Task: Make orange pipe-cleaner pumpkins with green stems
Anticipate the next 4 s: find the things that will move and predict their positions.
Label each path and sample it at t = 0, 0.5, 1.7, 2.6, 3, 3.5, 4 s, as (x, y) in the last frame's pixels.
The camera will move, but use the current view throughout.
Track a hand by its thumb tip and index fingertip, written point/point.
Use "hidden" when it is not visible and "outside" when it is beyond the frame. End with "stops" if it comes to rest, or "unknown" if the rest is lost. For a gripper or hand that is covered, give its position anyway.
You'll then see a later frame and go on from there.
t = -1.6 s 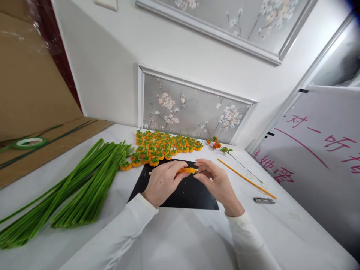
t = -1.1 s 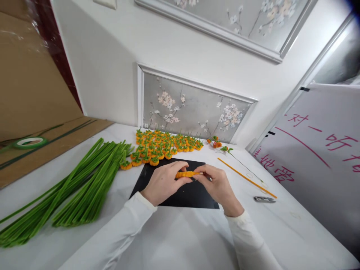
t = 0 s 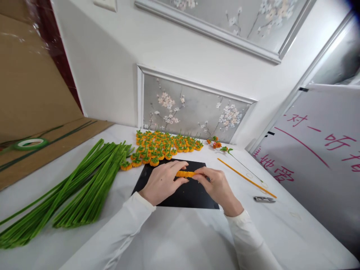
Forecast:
left hand: (185, 176)/(189, 169) (184, 175)/(188, 176) (188, 179)/(188, 181) (184, 178)/(186, 173) (185, 177)/(187, 170) (186, 177)/(191, 168) (183, 175)/(189, 162)
right hand: (195, 175)/(192, 177) (194, 176)/(191, 178) (192, 179)/(188, 179) (190, 180)/(185, 175) (192, 178)/(186, 175) (194, 177)/(188, 175) (194, 178)/(191, 166)

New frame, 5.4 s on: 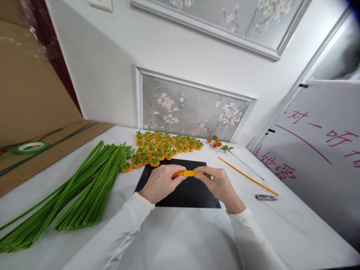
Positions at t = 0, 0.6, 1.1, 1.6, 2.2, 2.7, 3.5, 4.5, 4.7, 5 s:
coiled orange pipe cleaner: (187, 173) (187, 176) (182, 180) (170, 176) (161, 169) (175, 179) (177, 181) (179, 183) (179, 183) (176, 182)
thin wooden stick: hidden hidden (179, 180) (187, 176) (201, 164) (202, 167) (197, 166) stops
green pipe cleaner: hidden hidden hidden hidden hidden hidden hidden (106, 148) (161, 165) (204, 175)
left hand: (184, 175)/(188, 174) (188, 180)/(190, 171) (188, 179)/(186, 184) (180, 177)/(177, 182) (173, 168)/(172, 173) (185, 179)/(184, 184) (184, 180)/(183, 181) unknown
right hand: (198, 174)/(193, 173) (200, 174)/(194, 171) (191, 179)/(192, 188) (198, 175)/(198, 184) (215, 168)/(214, 175) (214, 172)/(214, 176) (91, 203)/(87, 209) (94, 178)/(97, 179) (157, 166)/(153, 167) (194, 177)/(192, 174)

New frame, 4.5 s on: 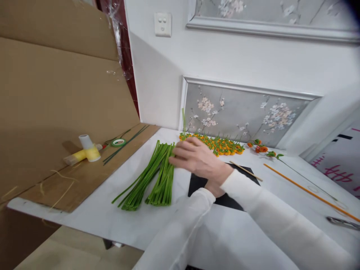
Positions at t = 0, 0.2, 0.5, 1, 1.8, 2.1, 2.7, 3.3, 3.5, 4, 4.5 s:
coiled orange pipe cleaner: (226, 177) (227, 178) (226, 175) (221, 165) (224, 161) (227, 163) (225, 165) (227, 171) (231, 175) (233, 170) (235, 175)
green pipe cleaner: (180, 139) (223, 156) (259, 173) (270, 180) (278, 173) (274, 173) (279, 175) (273, 178) (268, 182) (269, 182) (266, 184)
right hand: (176, 161)/(173, 162) (222, 157)/(214, 158) (247, 173)/(243, 171) (252, 175)/(249, 175) (257, 170)/(249, 170) (251, 171)/(243, 172) (259, 170)/(253, 171) (253, 173)/(249, 175) (249, 175)/(243, 174) (253, 174)/(247, 175) (250, 176)/(245, 173)

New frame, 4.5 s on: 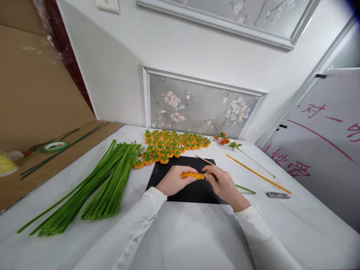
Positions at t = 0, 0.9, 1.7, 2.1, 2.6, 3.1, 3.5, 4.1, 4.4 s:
coiled orange pipe cleaner: (193, 175) (193, 171) (194, 169) (194, 172) (192, 167) (193, 170) (200, 170) (196, 176) (196, 174)
green pipe cleaner: (219, 180) (219, 176) (220, 174) (217, 176) (211, 171) (210, 172) (214, 168) (208, 173) (208, 172)
left hand: (196, 178)/(199, 174) (196, 178)/(197, 166) (194, 173)/(196, 167) (195, 176)/(197, 170) (193, 170)/(194, 165) (195, 173)/(196, 167) (193, 172)/(196, 167) (195, 177)/(198, 172) (188, 167)/(197, 171)
right hand: (206, 175)/(202, 172) (209, 172)/(204, 172) (212, 170)/(208, 171) (209, 172)/(204, 173) (213, 170)/(208, 169) (211, 171)/(206, 172) (215, 169)/(210, 169) (210, 172)/(205, 174) (212, 171)/(207, 167)

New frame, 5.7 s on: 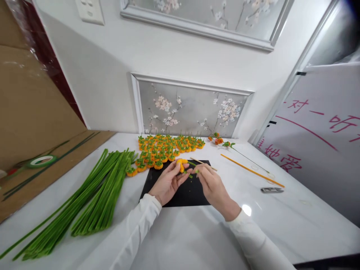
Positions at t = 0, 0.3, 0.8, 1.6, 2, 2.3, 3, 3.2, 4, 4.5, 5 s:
coiled orange pipe cleaner: (181, 163) (182, 164) (180, 163) (183, 166) (184, 165) (180, 164) (181, 165) (181, 165) (183, 168) (186, 167) (193, 179)
green pipe cleaner: (193, 166) (193, 165) (195, 164) (196, 165) (199, 164) (194, 161) (195, 163) (195, 164) (195, 164) (198, 165) (202, 184)
left hand: (181, 165)/(182, 162) (182, 166)/(181, 161) (182, 165)/(180, 161) (182, 166)/(181, 163) (185, 167)/(185, 166) (180, 167)/(185, 165) (181, 167)/(183, 165) (182, 168)/(185, 166) (181, 167)/(186, 165) (179, 164)/(186, 162) (193, 178)/(196, 182)
right hand: (200, 173)/(192, 175) (197, 174)/(192, 173) (197, 176)/(194, 180) (194, 180)/(185, 175) (193, 181)/(185, 174) (196, 177)/(189, 174) (194, 180)/(191, 182) (193, 182)/(192, 186) (191, 184)/(191, 190) (194, 181)/(193, 185) (201, 177)/(203, 182)

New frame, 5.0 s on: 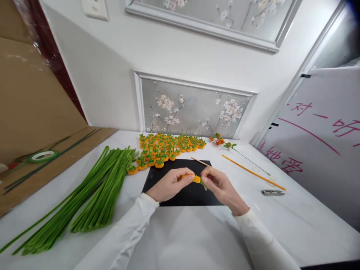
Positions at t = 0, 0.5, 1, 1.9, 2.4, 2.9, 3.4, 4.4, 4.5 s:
coiled orange pipe cleaner: (194, 178) (194, 183) (198, 174) (198, 173) (196, 170) (195, 173) (198, 175) (194, 177) (195, 176)
green pipe cleaner: (203, 184) (201, 182) (209, 180) (207, 180) (201, 176) (205, 179) (206, 181) stops
left hand: (194, 178)/(197, 182) (199, 190)/(200, 186) (194, 175)/(195, 172) (190, 171)/(189, 171) (187, 168)/(187, 168) (187, 170)/(187, 171) (191, 173)/(191, 173) (191, 176)/(191, 176) (191, 175)/(191, 176)
right hand: (202, 177)/(204, 183) (202, 180)/(203, 185) (209, 173)/(209, 177) (208, 174)/(209, 179) (211, 172)/(212, 177) (209, 174)/(210, 179) stops

